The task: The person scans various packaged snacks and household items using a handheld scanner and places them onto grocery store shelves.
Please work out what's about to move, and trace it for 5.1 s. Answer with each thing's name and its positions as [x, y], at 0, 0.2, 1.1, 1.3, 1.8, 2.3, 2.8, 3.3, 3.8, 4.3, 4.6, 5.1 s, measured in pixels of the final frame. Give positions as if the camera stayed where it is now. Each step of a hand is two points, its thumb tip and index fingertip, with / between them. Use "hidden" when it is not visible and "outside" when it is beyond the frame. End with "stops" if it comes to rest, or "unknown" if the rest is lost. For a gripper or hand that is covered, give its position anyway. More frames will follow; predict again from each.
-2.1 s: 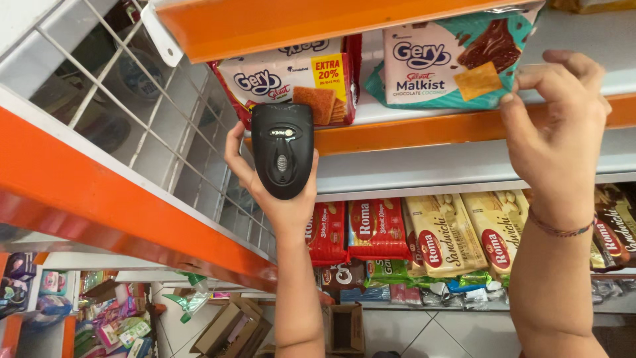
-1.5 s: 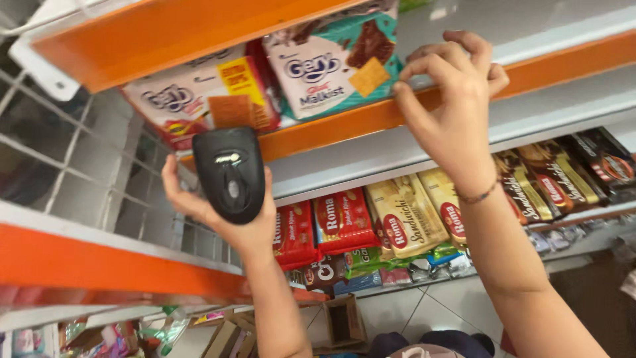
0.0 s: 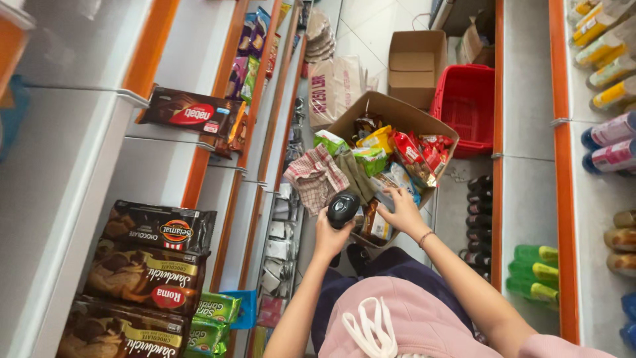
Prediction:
black handheld barcode scanner: [343, 208] [350, 211] [360, 211] [359, 202] [356, 194] [337, 194] [315, 204] [303, 217] [331, 228] [317, 220] [274, 224] [251, 244]
Crispy Crackers pack: [389, 189] [389, 189] [391, 194] [392, 196] [382, 203] [369, 182] [351, 192] [358, 177] [347, 178] [340, 175] [327, 200] [301, 206]
left hand: [353, 219]/[339, 208] [359, 225]/[353, 213] [368, 225]/[359, 211] [369, 216]/[368, 210] [367, 204]/[374, 194] [356, 211]/[355, 186] [334, 220]/[331, 192] [325, 231]/[318, 219] [330, 247]/[322, 226] [334, 238]/[314, 210] [295, 239]/[291, 207] [275, 250]/[259, 224]
right hand: [380, 207]/[386, 189] [377, 223]/[382, 203] [393, 207]/[407, 194] [393, 212]/[407, 199] [387, 224]/[400, 203] [375, 205]/[385, 177] [366, 214]/[376, 192] [384, 193]/[375, 174] [375, 178]/[356, 186] [361, 198]/[353, 186] [348, 209]/[362, 189] [348, 190]/[337, 174]

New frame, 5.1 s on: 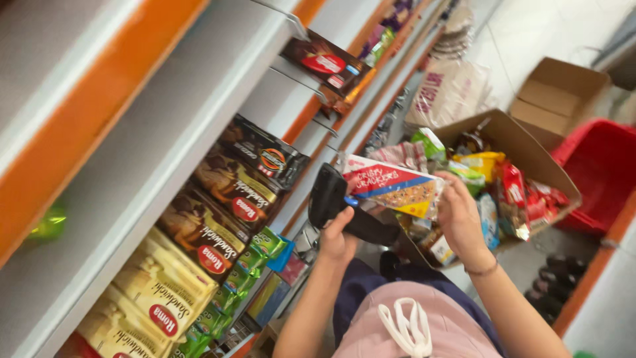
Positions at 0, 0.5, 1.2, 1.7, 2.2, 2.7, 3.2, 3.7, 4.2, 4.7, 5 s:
black handheld barcode scanner: [330, 198] [301, 204] [178, 50] [188, 29] [199, 50] [396, 140] [433, 190] [436, 183] [439, 181] [459, 196] [481, 232]
Crispy Crackers pack: [392, 186] [338, 148] outside outside outside hidden hidden hidden hidden hidden hidden
green Gery Malkist pack: [467, 179] [467, 179] [467, 179] [467, 179] [467, 179] [467, 179] [467, 179] [467, 169] [489, 189] [484, 186] [471, 190]
left hand: [350, 213]/[343, 184] [330, 218]/[317, 195] [207, 105]/[145, 28] [218, 75]/outside [228, 76]/[143, 15] [399, 156]/[395, 142] [438, 206]/[433, 199] [442, 198]/[438, 192] [449, 193]/[452, 185] [471, 218]/[458, 178] [490, 256]/[494, 228]
right hand: [445, 193]/[439, 173] [378, 159]/[373, 113] outside outside outside [463, 83]/[473, 67] [471, 188]/[485, 194] [466, 169]/[490, 193] [500, 212]/[481, 198] [508, 207]/[484, 193] [481, 210]/[476, 199]

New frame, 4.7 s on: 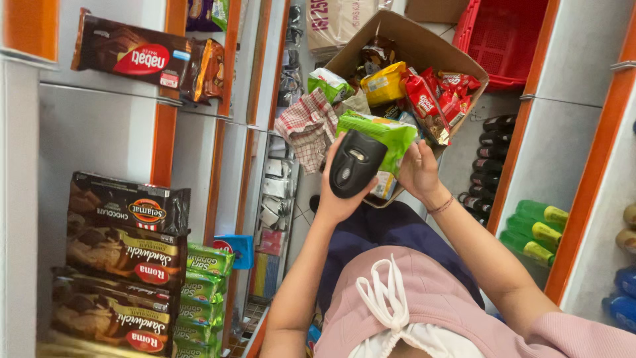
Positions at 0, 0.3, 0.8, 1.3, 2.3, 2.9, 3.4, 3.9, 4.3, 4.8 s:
black handheld barcode scanner: [356, 163] [383, 203] [328, 219] [272, 294] outside outside outside outside outside outside
green Gery Malkist pack: [378, 138] [371, 142] [342, 162] [261, 245] outside outside outside outside outside outside
left hand: [374, 182]/[348, 143] [399, 225]/[393, 195] [343, 232]/[331, 221] [301, 316]/[244, 255] outside outside outside outside outside outside
right hand: [413, 142]/[389, 132] [391, 153]/[386, 137] [369, 169]/[356, 142] [297, 248]/[304, 208] outside/[193, 334] outside outside outside outside outside

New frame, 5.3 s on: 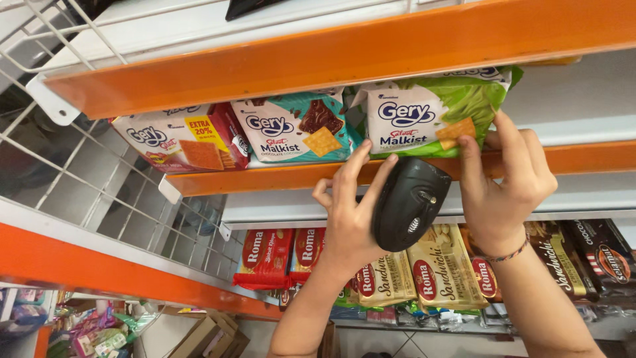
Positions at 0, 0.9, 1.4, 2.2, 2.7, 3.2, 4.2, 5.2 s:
black handheld barcode scanner: [409, 203] [408, 210] [516, 312] outside outside outside outside outside
green Gery Malkist pack: [434, 114] [426, 116] [387, 115] stops
left hand: [415, 218]/[390, 157] [415, 219]/[393, 162] [530, 329]/[542, 296] outside outside outside outside outside
right hand: [468, 135]/[495, 111] [471, 131]/[485, 115] [601, 234]/outside outside outside outside outside outside

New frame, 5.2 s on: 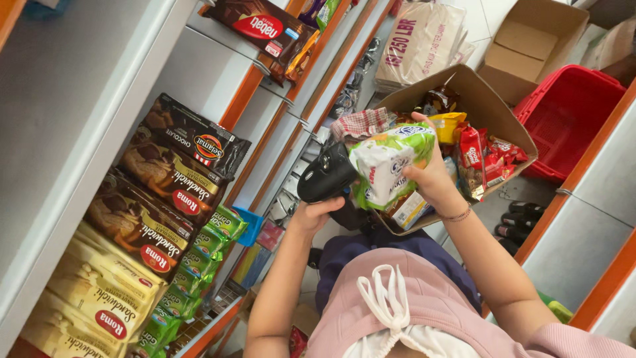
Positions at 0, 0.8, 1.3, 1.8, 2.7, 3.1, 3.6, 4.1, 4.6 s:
black handheld barcode scanner: [327, 175] [170, 310] outside outside outside outside outside outside outside
green Gery Malkist pack: [392, 163] [189, 236] outside outside outside outside outside outside outside
left hand: [343, 205]/[347, 170] [210, 312]/[176, 288] outside outside outside outside outside outside outside/[64, 352]
right hand: [401, 175]/[412, 113] [232, 235]/[217, 192] outside outside outside outside outside outside [80, 296]/[26, 279]

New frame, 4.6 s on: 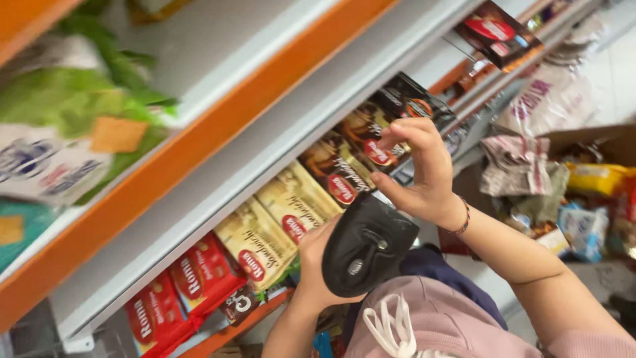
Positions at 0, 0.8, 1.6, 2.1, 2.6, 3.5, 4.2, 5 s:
black handheld barcode scanner: [368, 246] [527, 217] [529, 236] [542, 229] [553, 210] [518, 224] [437, 235] [359, 303]
brown Malkist cracker pack: [550, 240] [550, 240] [563, 245] [573, 249] [566, 245] [565, 204] [501, 224] [396, 257]
left hand: [377, 266]/[360, 215] [529, 230]/[525, 221] [536, 254]/[529, 250] [552, 248]/[546, 240] [563, 232]/[558, 224] [533, 242]/[522, 234] [453, 248]/[451, 225] [381, 334]/[332, 250]
right hand: [372, 174]/[398, 127] [526, 234]/[559, 223] [553, 235]/[567, 242] [569, 243]/[566, 240] [572, 239]/[553, 254] [557, 214]/[551, 200] [501, 236]/[497, 245] [416, 245]/[382, 205]

